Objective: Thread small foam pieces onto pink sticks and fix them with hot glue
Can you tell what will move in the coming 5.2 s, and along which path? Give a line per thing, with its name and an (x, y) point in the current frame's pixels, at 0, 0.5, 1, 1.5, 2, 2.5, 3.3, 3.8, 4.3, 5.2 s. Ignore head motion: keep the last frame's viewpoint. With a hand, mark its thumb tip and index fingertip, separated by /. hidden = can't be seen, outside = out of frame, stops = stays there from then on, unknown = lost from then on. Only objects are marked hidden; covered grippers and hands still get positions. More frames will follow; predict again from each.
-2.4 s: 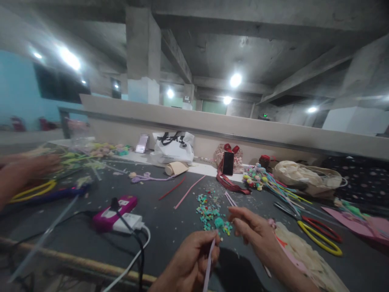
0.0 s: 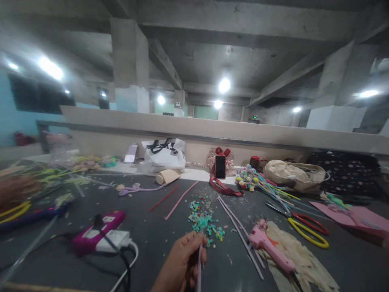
pink stick with teal foam tip: (200, 258) (202, 258) (201, 261) (198, 265) (206, 265) (207, 263) (199, 260) (200, 258) (203, 258) (200, 260)
left hand: (206, 233)/(206, 243) (207, 235)/(207, 245) (203, 232)/(207, 244) (204, 235)/(208, 244) (209, 237)/(210, 256) (211, 239)/(211, 257) (203, 232)/(207, 244) (204, 233)/(207, 243) (200, 234)/(205, 236) (195, 237)/(198, 224)

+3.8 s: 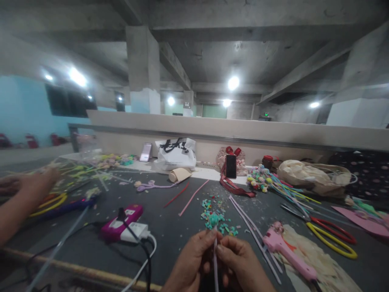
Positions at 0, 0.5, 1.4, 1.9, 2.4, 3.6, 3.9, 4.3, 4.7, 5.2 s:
pink stick with teal foam tip: (215, 255) (218, 255) (215, 257) (220, 252) (214, 260) (218, 272) (217, 260) (217, 256) (217, 253) (204, 253)
left hand: (218, 231)/(221, 242) (214, 232)/(219, 234) (209, 234)/(211, 222) (209, 233)/(216, 226) (219, 237)/(215, 249) (230, 252)/(222, 261) (223, 239)/(222, 252) (221, 237)/(218, 252) (220, 237)/(217, 249) (210, 230)/(212, 233)
right hand: (219, 248)/(218, 259) (217, 249)/(223, 262) (214, 264)/(222, 274) (218, 250)/(224, 264) (228, 238)/(225, 240) (224, 250)/(218, 236) (233, 236)/(228, 235) (218, 258)/(217, 270) (216, 247)/(220, 264) (235, 255)/(241, 264)

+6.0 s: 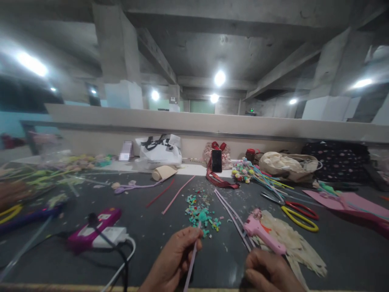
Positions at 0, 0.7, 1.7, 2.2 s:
pink stick with teal foam tip: (194, 253) (197, 253) (229, 252) (269, 237)
pink hot glue gun: (263, 233) (261, 230) (282, 213) (288, 210)
cream cloth: (292, 246) (292, 246) (289, 246) (306, 249)
left hand: (199, 231)/(201, 238) (203, 231)/(204, 240) (235, 237)/(234, 248) (264, 221)/(265, 222)
right hand: (250, 275)/(253, 283) (262, 232)/(268, 235) (278, 214)/(273, 214) (283, 212)/(276, 213)

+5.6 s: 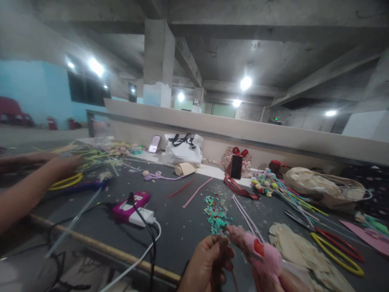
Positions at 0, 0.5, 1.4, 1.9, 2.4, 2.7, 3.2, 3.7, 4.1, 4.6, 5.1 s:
pink stick with teal foam tip: (227, 256) (228, 255) (211, 248) (211, 249) (200, 248) (200, 248) (200, 250) (205, 254) (206, 254) (211, 256) (212, 256)
pink hot glue gun: hidden hidden (302, 254) (307, 261) stops
left hand: (226, 237)/(226, 246) (227, 237)/(227, 248) (212, 226)/(212, 229) (215, 221)/(214, 224) (204, 219)/(205, 222) (204, 220)/(204, 222) (204, 220)/(204, 223) (209, 224)/(210, 231) (210, 227)/(211, 234) (214, 227)/(215, 244) (214, 225)/(215, 238)

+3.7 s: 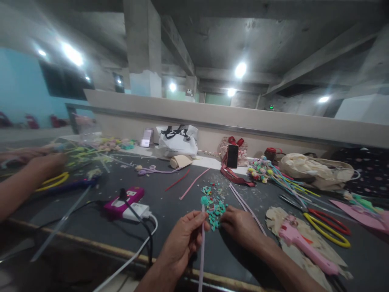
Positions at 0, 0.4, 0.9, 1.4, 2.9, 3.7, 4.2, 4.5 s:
pink stick with teal foam tip: (202, 243) (203, 243) (209, 244) (209, 244) (213, 241) stops
left hand: (206, 214)/(207, 221) (207, 217)/(208, 223) (211, 217)/(212, 232) (211, 215)/(213, 227) (213, 215)/(215, 231) (214, 216)/(216, 229) (215, 218)/(217, 224) (215, 218)/(217, 230)
right hand: (225, 224)/(223, 228) (228, 218)/(224, 219) (223, 217)/(224, 221) (223, 219)/(222, 221) (224, 213)/(223, 219) (217, 222)/(214, 221) (219, 216)/(220, 216) (219, 220)/(218, 223)

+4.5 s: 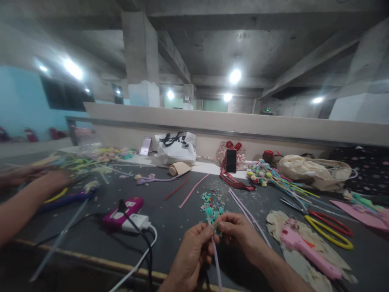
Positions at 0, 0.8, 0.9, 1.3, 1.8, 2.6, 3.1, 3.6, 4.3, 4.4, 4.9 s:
pink stick with teal foam tip: (215, 249) (218, 251) (218, 252) (216, 251) (217, 252) (216, 259) (215, 260) stops
left hand: (214, 226)/(217, 238) (217, 225)/(219, 242) (216, 225)/(218, 242) (214, 225)/(217, 241) (215, 226)/(219, 243) (225, 240)/(222, 255) (226, 241)/(221, 258) (226, 243)/(224, 254) (226, 242)/(224, 251) stops
right hand: (219, 227)/(218, 230) (222, 222)/(223, 228) (226, 216)/(228, 225) (222, 223)/(219, 220) (220, 227)/(220, 230) (227, 226)/(227, 230) (226, 225)/(228, 229) (228, 228)/(229, 230) (232, 230)/(231, 233) (232, 230)/(231, 232) (234, 218)/(236, 222)

